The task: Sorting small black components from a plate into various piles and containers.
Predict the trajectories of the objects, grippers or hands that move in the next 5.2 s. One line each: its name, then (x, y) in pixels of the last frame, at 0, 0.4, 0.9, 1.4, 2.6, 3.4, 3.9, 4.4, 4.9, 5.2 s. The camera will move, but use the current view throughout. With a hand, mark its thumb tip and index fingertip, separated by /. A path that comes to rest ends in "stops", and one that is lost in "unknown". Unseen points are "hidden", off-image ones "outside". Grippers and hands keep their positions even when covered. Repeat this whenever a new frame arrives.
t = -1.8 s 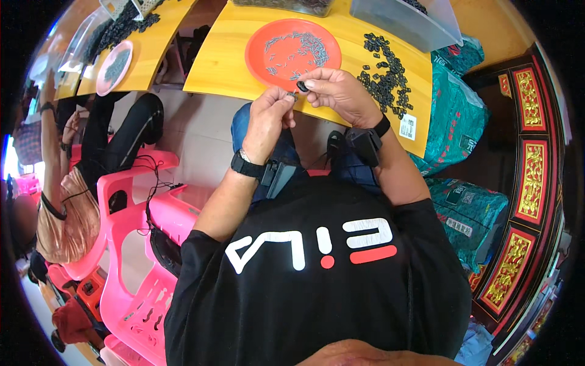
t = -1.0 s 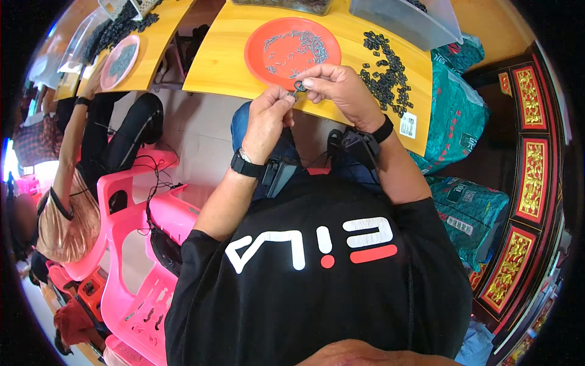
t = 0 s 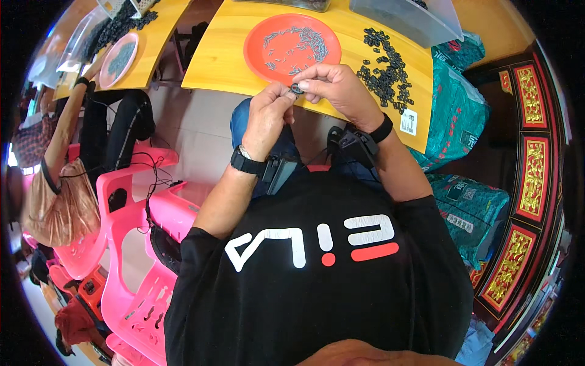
left hand: (291, 95)/(293, 103) (289, 92)/(294, 99) (293, 93)/(295, 97) (296, 99)/(292, 89) (300, 99)/(298, 91) (299, 98)/(296, 94) (299, 104)/(296, 102) (299, 105)/(296, 102) (301, 99)/(311, 108) (305, 105)/(316, 110)
right hand: (304, 84)/(295, 82) (298, 98)/(289, 84) (304, 97)/(296, 80) (306, 101)/(296, 84) (308, 103)/(297, 88) outside (379, 52)/(382, 49) (373, 51)/(375, 50) (319, 101)/(317, 97) (318, 110)/(316, 106)

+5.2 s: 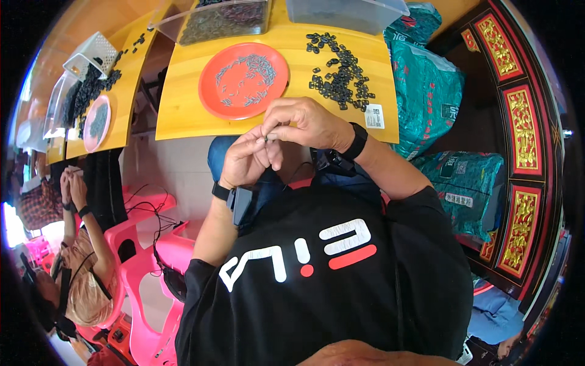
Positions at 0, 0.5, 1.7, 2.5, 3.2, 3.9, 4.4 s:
small black plastic insert: (265, 138) (263, 133) (260, 131) (256, 128) (255, 127) stops
black oval plastic buckle frame: hidden hidden hidden (288, 81) (271, 98) (261, 111) (257, 120)
left hand: (260, 134)/(273, 135) (262, 134)/(262, 137) (258, 134)/(261, 138) (253, 130)/(257, 134) stops
right hand: (273, 135)/(270, 132) (272, 133)/(275, 130) (333, 59)/(331, 53) (297, 84)/(282, 74) (276, 90)/(267, 96) (267, 112)/(259, 106) (263, 118)/(254, 115)

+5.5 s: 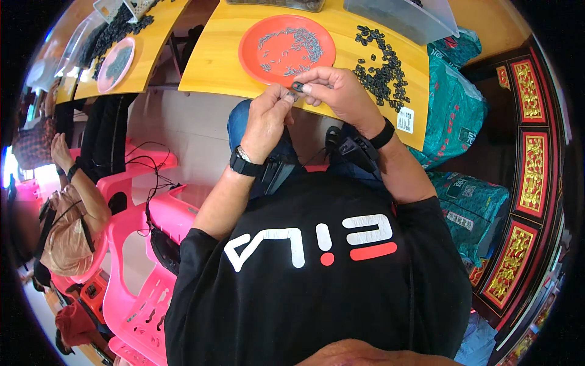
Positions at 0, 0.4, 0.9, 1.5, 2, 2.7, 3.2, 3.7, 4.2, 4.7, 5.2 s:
small black plastic insert: (292, 94) (270, 86) (257, 80) (253, 78) (247, 78) (249, 78) (260, 83) (277, 88) (284, 91) stops
small metal pin: hidden hidden hidden hidden hidden hidden hidden (292, 72) (284, 86) (285, 88) hidden
left hand: (289, 97)/(293, 103) (267, 88)/(270, 95) (252, 82)/(256, 87) (249, 80)/(253, 87) (242, 80)/(245, 87) (245, 80)/(248, 88) (257, 84)/(260, 92) (274, 90)/(279, 93) (278, 95)/(278, 96) (280, 97)/(276, 99) (282, 96)/(282, 100)
right hand: (306, 87)/(296, 82) (366, 66)/(363, 63) (301, 56)/(300, 51) (282, 53)/(284, 53) (278, 57)/(276, 54) (277, 67)/(280, 65) (303, 45)/(300, 41) (299, 70)/(295, 73) (290, 85)/(289, 89) (294, 86)/(291, 89) (289, 91)/(291, 92)

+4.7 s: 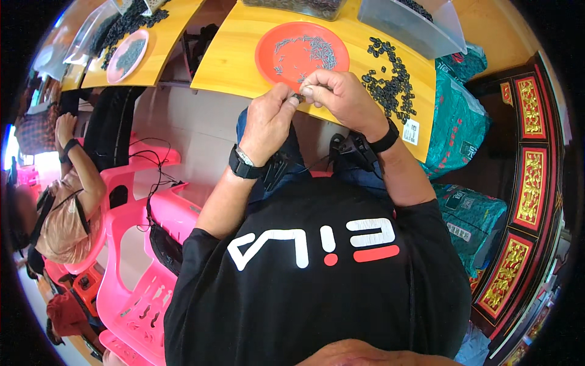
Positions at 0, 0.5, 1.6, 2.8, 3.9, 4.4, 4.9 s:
small black plastic insert: (298, 97) (299, 97) (280, 89) (290, 92) (289, 92) (293, 98) (300, 102)
small metal pin: (300, 93) hidden (283, 86) hidden hidden hidden hidden
left hand: (294, 101)/(290, 103) (296, 101)/(295, 105) (276, 91)/(281, 96) (287, 95)/(292, 97) (284, 92)/(290, 96) (291, 99)/(296, 104) (296, 103)/(298, 111)
right hand: (309, 92)/(305, 95) (304, 96)/(305, 98) (370, 77)/(365, 73) (310, 94)/(301, 87) (311, 93)/(306, 91) (314, 94)/(307, 88) (318, 95)/(306, 92)

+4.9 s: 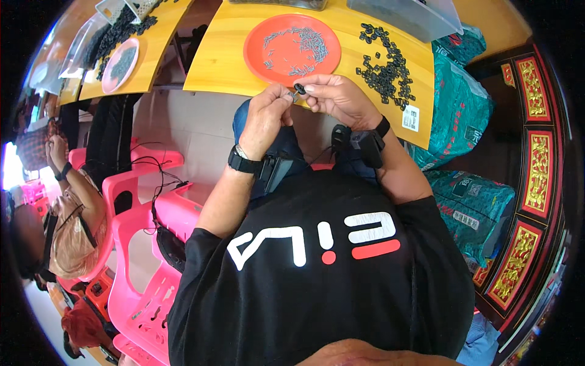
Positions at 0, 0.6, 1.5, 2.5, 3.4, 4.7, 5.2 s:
black oval plastic buckle frame: (300, 89) (297, 92) (298, 94) (299, 91) (298, 101) (294, 102) (300, 92)
left hand: (287, 97)/(290, 104) (288, 97)/(290, 104) (291, 99)/(292, 105) (294, 101)/(291, 94) (297, 109)/(290, 101) (293, 105)/(289, 101) (293, 96)/(298, 97)
right hand: (310, 87)/(297, 84) (303, 92)/(293, 87) (305, 94)/(294, 88) (304, 103)/(294, 85) (308, 111)/(296, 92) (302, 110)/(289, 96) (307, 102)/(294, 83)

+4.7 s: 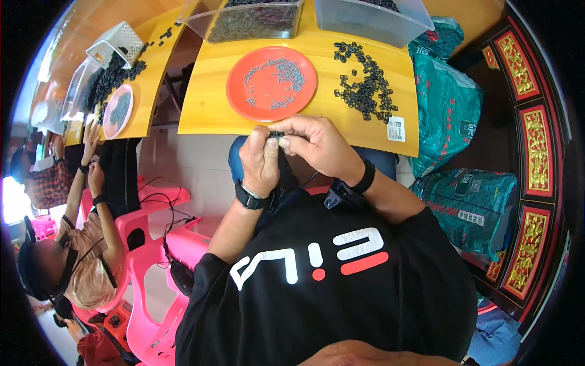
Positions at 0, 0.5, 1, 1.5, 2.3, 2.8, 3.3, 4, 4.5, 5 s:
black oval plastic buckle frame: (276, 135) (281, 125) (280, 125) (291, 128) hidden hidden hidden hidden hidden hidden
left hand: (275, 138)/(273, 134) (275, 130)/(280, 129) (271, 130)/(277, 134) (284, 134)/(285, 139) (272, 131)/(272, 135) (260, 136)/(262, 141) (256, 138)/(256, 142) (261, 135)/(261, 139) (256, 131)/(257, 136) (260, 130)/(261, 134)
right hand: (284, 142)/(271, 130) (288, 133)/(274, 117) (286, 133)/(273, 119) (298, 129)/(288, 121) (357, 29)/(356, 26) (360, 57)/(357, 53) (368, 69)/(367, 67) (335, 56)/(334, 54) (347, 77)/(348, 74) (347, 78)/(352, 78)

